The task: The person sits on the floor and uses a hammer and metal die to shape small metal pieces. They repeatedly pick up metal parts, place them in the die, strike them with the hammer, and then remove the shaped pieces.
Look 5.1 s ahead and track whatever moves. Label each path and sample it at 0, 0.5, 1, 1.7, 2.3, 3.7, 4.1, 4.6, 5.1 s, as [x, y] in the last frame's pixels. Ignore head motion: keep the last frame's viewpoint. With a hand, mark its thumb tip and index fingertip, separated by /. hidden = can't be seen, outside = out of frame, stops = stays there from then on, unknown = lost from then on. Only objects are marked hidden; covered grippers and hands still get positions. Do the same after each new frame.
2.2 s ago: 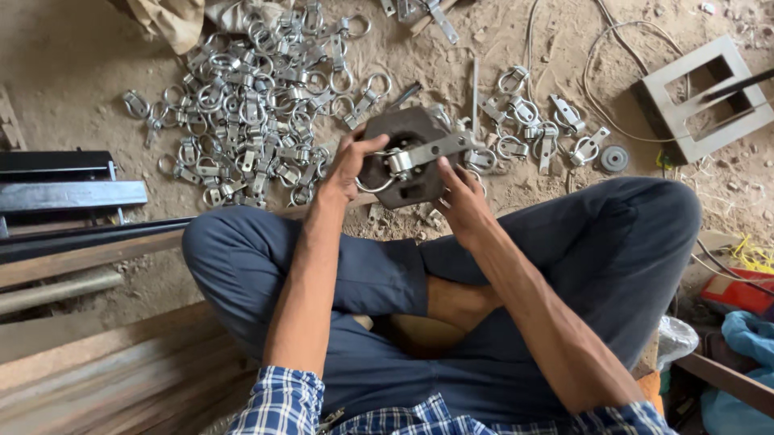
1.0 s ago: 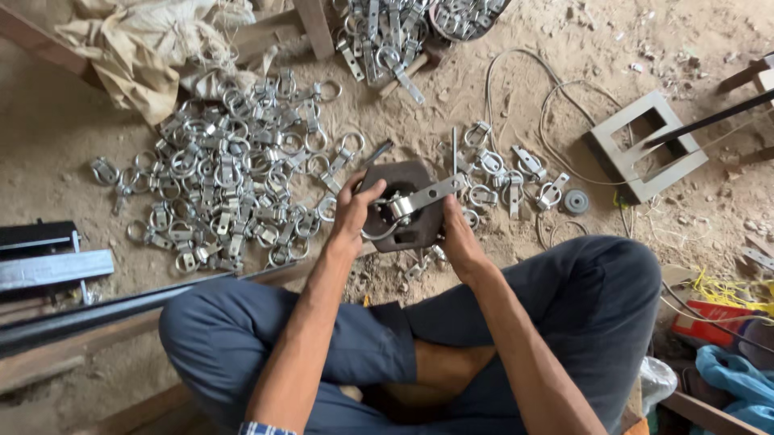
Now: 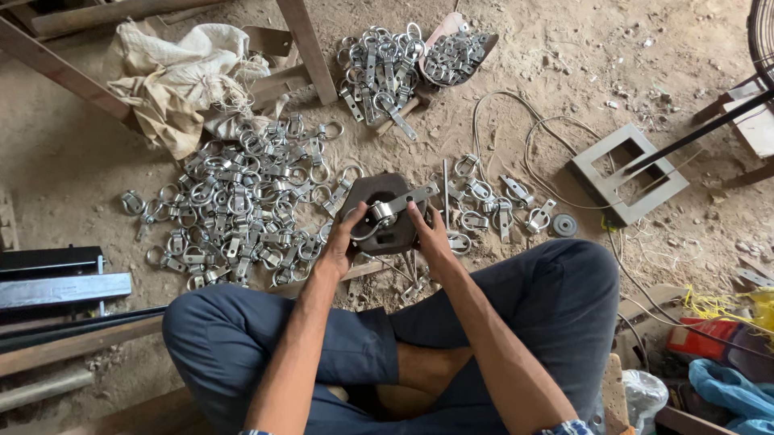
steel ring latch with long strap: [387, 211] [383, 210] [386, 210] [380, 209] [395, 218] [374, 234] [337, 261] [306, 287] [311, 282]
dark hexagonal iron die: [382, 214] [380, 214] [382, 212] [376, 211] [389, 221] [371, 237] [339, 257] [314, 279] [321, 273]
small steel ring clamp: hidden hidden hidden hidden hidden [458, 254] [458, 254] [458, 254] [484, 251]
hammer with thin steel handle: [446, 191] [446, 191] [446, 191] [446, 191] [446, 191] [446, 191] [446, 191] [462, 185] [480, 190]
left hand: [359, 210]/[367, 207] [363, 218]/[368, 213] [364, 217]/[368, 216] [357, 216]/[364, 217] [366, 211]/[372, 211] [352, 236]/[354, 225] [322, 246]/[322, 244] [296, 261]/[297, 261] [304, 256]/[303, 258]
right hand: [414, 208]/[425, 207] [410, 208]/[425, 204] [413, 208]/[428, 205] [407, 181]/[398, 193] [430, 197]/[406, 201] [571, 130]/[555, 129] [478, 226]/[474, 210] [492, 204]/[488, 202] [495, 237]/[488, 237]

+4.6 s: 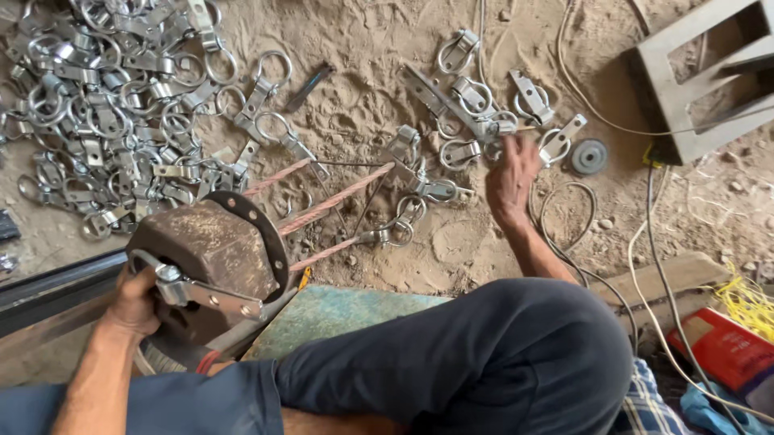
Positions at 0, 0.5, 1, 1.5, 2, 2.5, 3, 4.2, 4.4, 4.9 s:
steel ring latch with long strap: [184, 289] [187, 286] [202, 273] [256, 233] [285, 181] [233, 206] [256, 203] [262, 241] [263, 233] [257, 226]
dark hexagonal iron die: [200, 272] [205, 268] [216, 259] [246, 241] [275, 194] [238, 220] [255, 213] [267, 259] [269, 249] [264, 242]
small steel ring clamp: [443, 191] [478, 193] [438, 221] [552, 179] outside outside [268, 4] stops
hammer with thin steel handle: [450, 105] [488, 114] stops
left hand: [159, 260]/[176, 244] [163, 259]/[182, 242] [175, 252]/[191, 244] [210, 238]/[231, 229] [232, 190]/[256, 173] [181, 218]/[238, 192] [190, 218]/[239, 187] [199, 238]/[244, 208] [201, 235]/[243, 204] [179, 235]/[237, 194]
right hand: [493, 146]/[487, 139] [493, 186]/[484, 181] [470, 227]/[450, 212] [533, 198]/[544, 189] [360, 55]/[389, 2] [206, 238]/[273, 155] [239, 225]/[306, 141] [250, 285]/[323, 223] [252, 282]/[327, 223] [256, 266]/[339, 219]

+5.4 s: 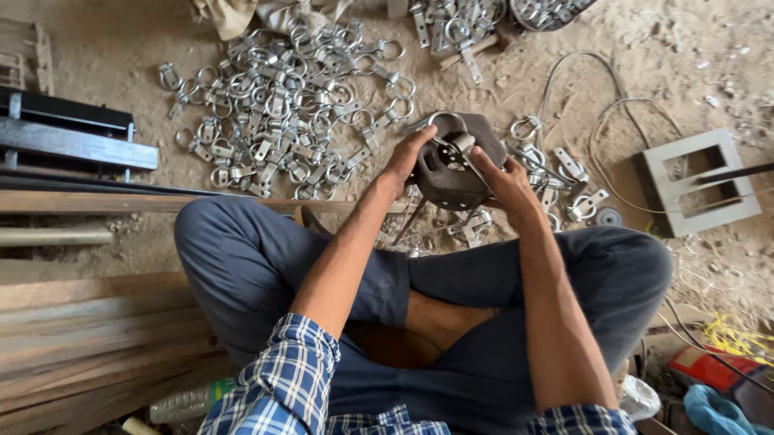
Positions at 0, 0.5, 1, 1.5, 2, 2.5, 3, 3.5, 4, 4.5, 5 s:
steel ring latch with long strap: [464, 146] [447, 166] [450, 171] [447, 178] [451, 166] [455, 177] [465, 162] [467, 153] [455, 157] [457, 169] [450, 169]
dark hexagonal iron die: [457, 160] [444, 167] [449, 173] [448, 179] [449, 169] [450, 180] [456, 166] [459, 162] [450, 163] [456, 177] [451, 176]
left hand: [431, 129]/[435, 135] [416, 152]/[416, 153] [422, 154]/[428, 151] [419, 157]/[424, 164] [426, 149]/[422, 148] [427, 160]/[420, 154] [428, 148]/[416, 149] [426, 138]/[421, 142] [411, 136]/[418, 142] [452, 132]/[448, 134] [444, 134]/[441, 135]
right hand: [477, 152]/[500, 158] [457, 165]/[487, 142] [462, 160]/[484, 156] [463, 160]/[487, 156] [480, 148]/[488, 151] [467, 132]/[455, 149] [478, 121]/[477, 143] [478, 112]/[472, 133] [523, 152]/[507, 162] [477, 168]/[502, 165] [470, 169]/[488, 175]

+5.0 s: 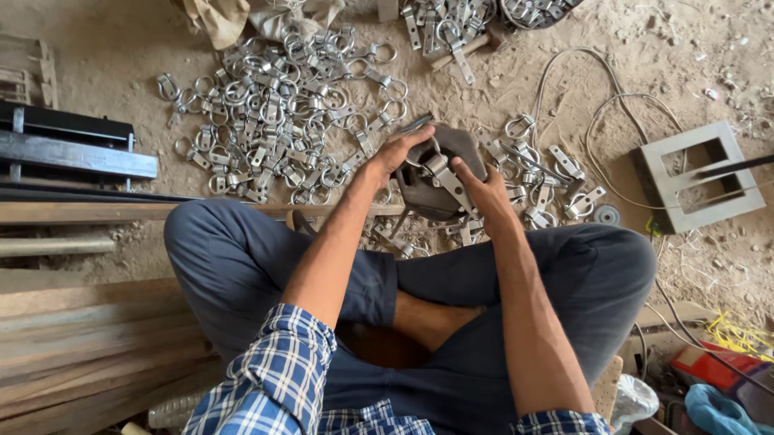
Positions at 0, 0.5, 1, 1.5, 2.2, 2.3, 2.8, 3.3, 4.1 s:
steel ring latch with long strap: [438, 167] [436, 177] [431, 170] [433, 175] [436, 198] [438, 206] [420, 220] [424, 223] [427, 218]
dark hexagonal iron die: [439, 173] [438, 181] [432, 178] [435, 181] [439, 198] [441, 205] [427, 218] [431, 214] [433, 207]
small steel ring clamp: hidden hidden hidden hidden hidden hidden hidden [487, 201] [477, 178]
left hand: [429, 131]/[429, 134] [429, 141]/[431, 156] [421, 135]/[415, 148] [420, 133]/[409, 144] [424, 170]/[422, 160] [430, 179]/[433, 172] [413, 206]/[413, 190] [416, 204]/[406, 177] [419, 200]/[408, 176]
right hand: [455, 165]/[477, 172] [459, 181]/[480, 184] [446, 199]/[471, 174] [451, 234]/[469, 196] [471, 156]/[493, 152] [455, 164]/[479, 161] [513, 131]/[494, 146] [478, 204]/[485, 201] [479, 178]/[477, 179]

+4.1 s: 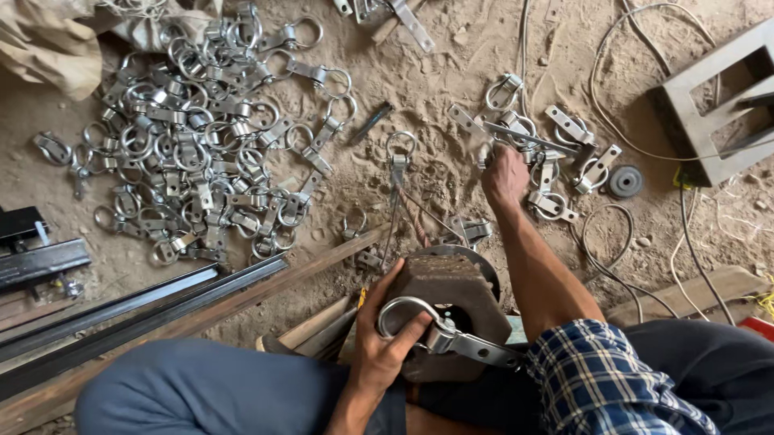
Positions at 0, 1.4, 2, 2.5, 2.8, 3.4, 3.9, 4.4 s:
steel ring latch with long strap: [444, 337] [445, 328] [452, 331] [455, 326] [456, 321] [452, 296] [452, 305] [471, 326]
dark hexagonal iron die: [447, 314] [456, 306] [461, 308] [466, 303] [463, 298] [449, 267] [447, 282] [467, 291]
small steel ring clamp: [487, 157] [420, 166] [405, 171] [406, 171] [415, 171] [427, 162] [422, 170] [421, 167]
left hand: [427, 315]/[401, 263] [439, 308]/[405, 259] [442, 310]/[409, 261] [440, 308]/[411, 257] [438, 305]/[412, 252] [453, 297]/[425, 248] [438, 290]/[412, 243] [464, 315]/[429, 261]
right hand: [490, 157]/[488, 157] [415, 189]/[404, 179] [425, 166]/[411, 151] [439, 186]/[410, 152] [440, 168]/[418, 152] [438, 158]/[430, 149] [450, 166]/[426, 157] [437, 161]/[426, 159]

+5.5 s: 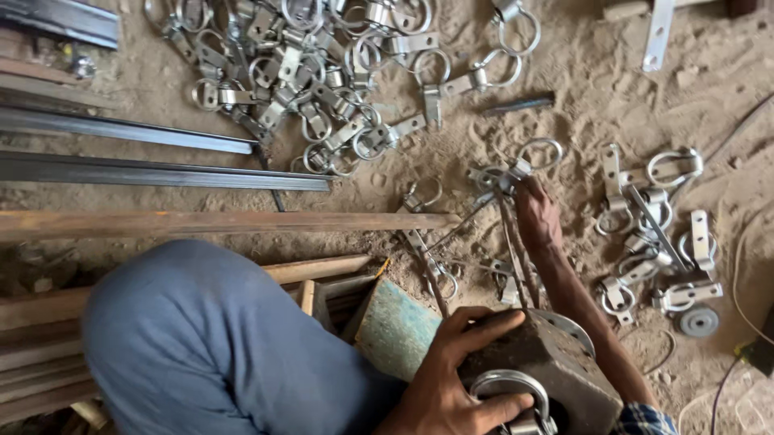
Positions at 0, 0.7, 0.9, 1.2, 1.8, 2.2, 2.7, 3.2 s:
steel ring latch with long strap: [520, 411] [508, 400] [509, 400] [511, 397] [514, 401] [513, 405] [551, 359] [613, 420]
dark hexagonal iron die: [542, 375] [531, 368] [536, 368] [531, 362] [534, 365] [518, 392] [544, 361] [621, 423]
left hand: [526, 406]/[519, 320] [521, 408]/[515, 323] [519, 407]/[517, 324] [521, 395]/[513, 311] [522, 396]/[514, 308] [513, 381]/[508, 298] [552, 342]/[539, 299] [592, 410]/[618, 369]
right hand: [518, 189]/[515, 188] [516, 199]/[512, 188] [519, 193]/[517, 181] [521, 198]/[515, 189] [514, 198]/[511, 187] [544, 197]/[543, 182] [658, 345]/[715, 330] outside

